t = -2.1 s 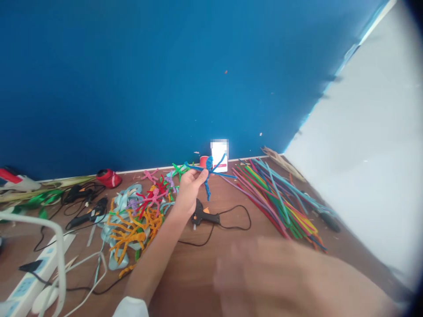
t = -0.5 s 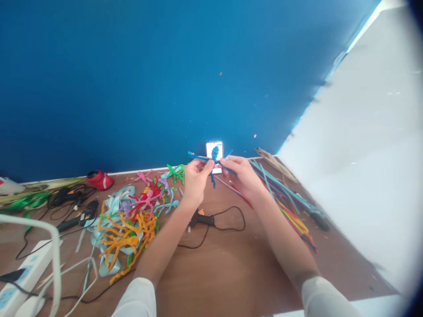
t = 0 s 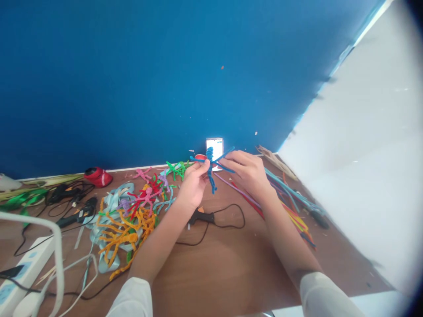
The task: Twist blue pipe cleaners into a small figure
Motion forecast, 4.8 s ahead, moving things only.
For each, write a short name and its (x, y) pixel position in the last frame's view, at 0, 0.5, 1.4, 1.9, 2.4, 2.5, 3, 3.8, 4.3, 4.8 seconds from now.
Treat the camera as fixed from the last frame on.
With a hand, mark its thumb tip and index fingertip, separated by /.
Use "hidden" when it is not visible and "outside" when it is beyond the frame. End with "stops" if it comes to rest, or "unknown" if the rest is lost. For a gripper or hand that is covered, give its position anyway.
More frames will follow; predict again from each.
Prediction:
right hand: (227, 164)/(218, 165) (223, 166)/(218, 168) (226, 164)/(221, 163) (216, 163)/(218, 171) (220, 162)/(218, 162) (224, 165)/(216, 162) (216, 166)/(217, 172) (224, 166)/(217, 161) (215, 164)/(219, 175) (219, 168)/(215, 165)

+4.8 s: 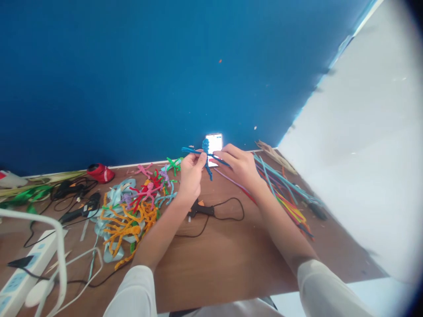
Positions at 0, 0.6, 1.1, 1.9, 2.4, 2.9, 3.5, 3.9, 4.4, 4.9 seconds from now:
right hand: (217, 161)/(213, 158) (220, 150)/(222, 154) (216, 156)/(218, 162) (215, 159)/(213, 157) (217, 152)/(217, 157) (220, 160)/(216, 161) (223, 154)/(220, 145) (217, 160)/(216, 161) (227, 146)/(228, 158) (222, 156)/(223, 162)

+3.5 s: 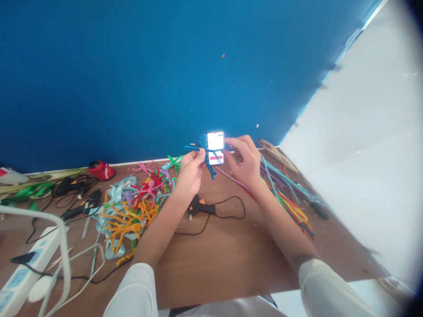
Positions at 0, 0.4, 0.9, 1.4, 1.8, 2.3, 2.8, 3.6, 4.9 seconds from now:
left hand: (207, 146)/(206, 156) (212, 149)/(211, 157) stops
right hand: (225, 151)/(222, 142) (218, 157)/(218, 158) (229, 143)/(230, 155) (225, 154)/(225, 159) (223, 155)/(223, 156) (231, 155)/(223, 155) (235, 152)/(225, 153) (224, 152)/(231, 162) (228, 153)/(233, 165)

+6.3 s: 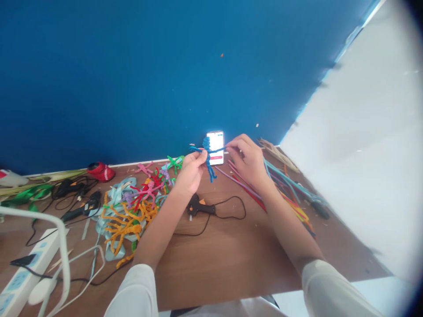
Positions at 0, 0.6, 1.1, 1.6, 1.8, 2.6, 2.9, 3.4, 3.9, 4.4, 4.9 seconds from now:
blue pipe cleaner figure: (208, 151) (206, 151) (209, 153) (214, 154) (209, 151) (215, 152) (215, 151) (225, 148) (218, 153) stops
left hand: (209, 149)/(209, 156) (207, 148)/(207, 155) (211, 150)/(210, 155) (214, 153)/(212, 152) (211, 150)/(209, 157) (218, 153)/(214, 155) (220, 153)/(215, 154) (209, 154)/(214, 152) (214, 161)/(217, 158) (208, 154)/(214, 153) (211, 158)/(215, 158)
right hand: (230, 148)/(226, 151) (233, 150)/(227, 148) (232, 161)/(226, 164) (233, 158)/(237, 159) (233, 155)/(229, 152) (216, 153)/(218, 159) (217, 152)/(216, 164) (226, 146)/(225, 154) (221, 152)/(221, 162) stops

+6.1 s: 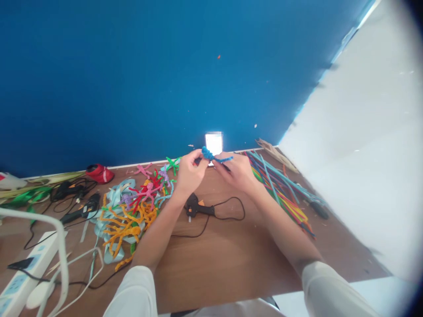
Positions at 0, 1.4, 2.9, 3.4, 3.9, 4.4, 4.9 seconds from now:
blue pipe cleaner figure: (211, 158) (220, 152) (226, 152) (216, 156) (215, 154) (222, 150) (220, 150)
left hand: (209, 157)/(206, 166) (216, 163)/(215, 165) (216, 161)/(216, 149) (214, 158)/(210, 173) (209, 153)/(210, 169) (221, 157)/(206, 151) (219, 157)/(219, 162)
right hand: (213, 165)/(211, 168) (221, 153)/(228, 164) (226, 154)/(229, 163) (218, 161)/(221, 171) (220, 159)/(217, 164) (223, 151)/(223, 159) (219, 153)/(223, 159)

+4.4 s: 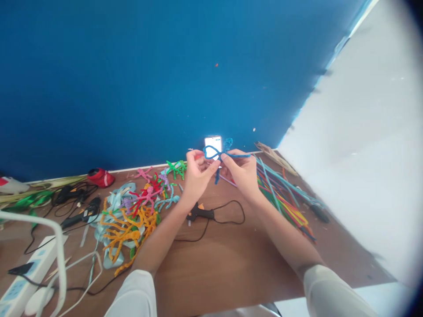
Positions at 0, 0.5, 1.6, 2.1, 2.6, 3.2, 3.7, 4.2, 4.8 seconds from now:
blue pipe cleaner figure: (221, 154) (219, 154) (222, 153) (219, 157) (213, 168) (215, 161) (221, 157) (219, 160) (222, 157)
left hand: (220, 161)/(205, 155) (218, 161)/(219, 166) (213, 163)/(206, 154) (213, 165)/(215, 163) (212, 162)/(211, 162) (205, 153)/(206, 164) (203, 155)/(203, 162) (203, 154)/(196, 167) (215, 167)/(210, 157)
right hand: (222, 155)/(222, 163) (218, 157)/(222, 163) (223, 154)/(227, 160) (216, 158)/(220, 170) (216, 169)/(213, 171) (217, 166)/(219, 171) (220, 160)/(222, 169) (219, 165)/(220, 170) (221, 158)/(224, 167)

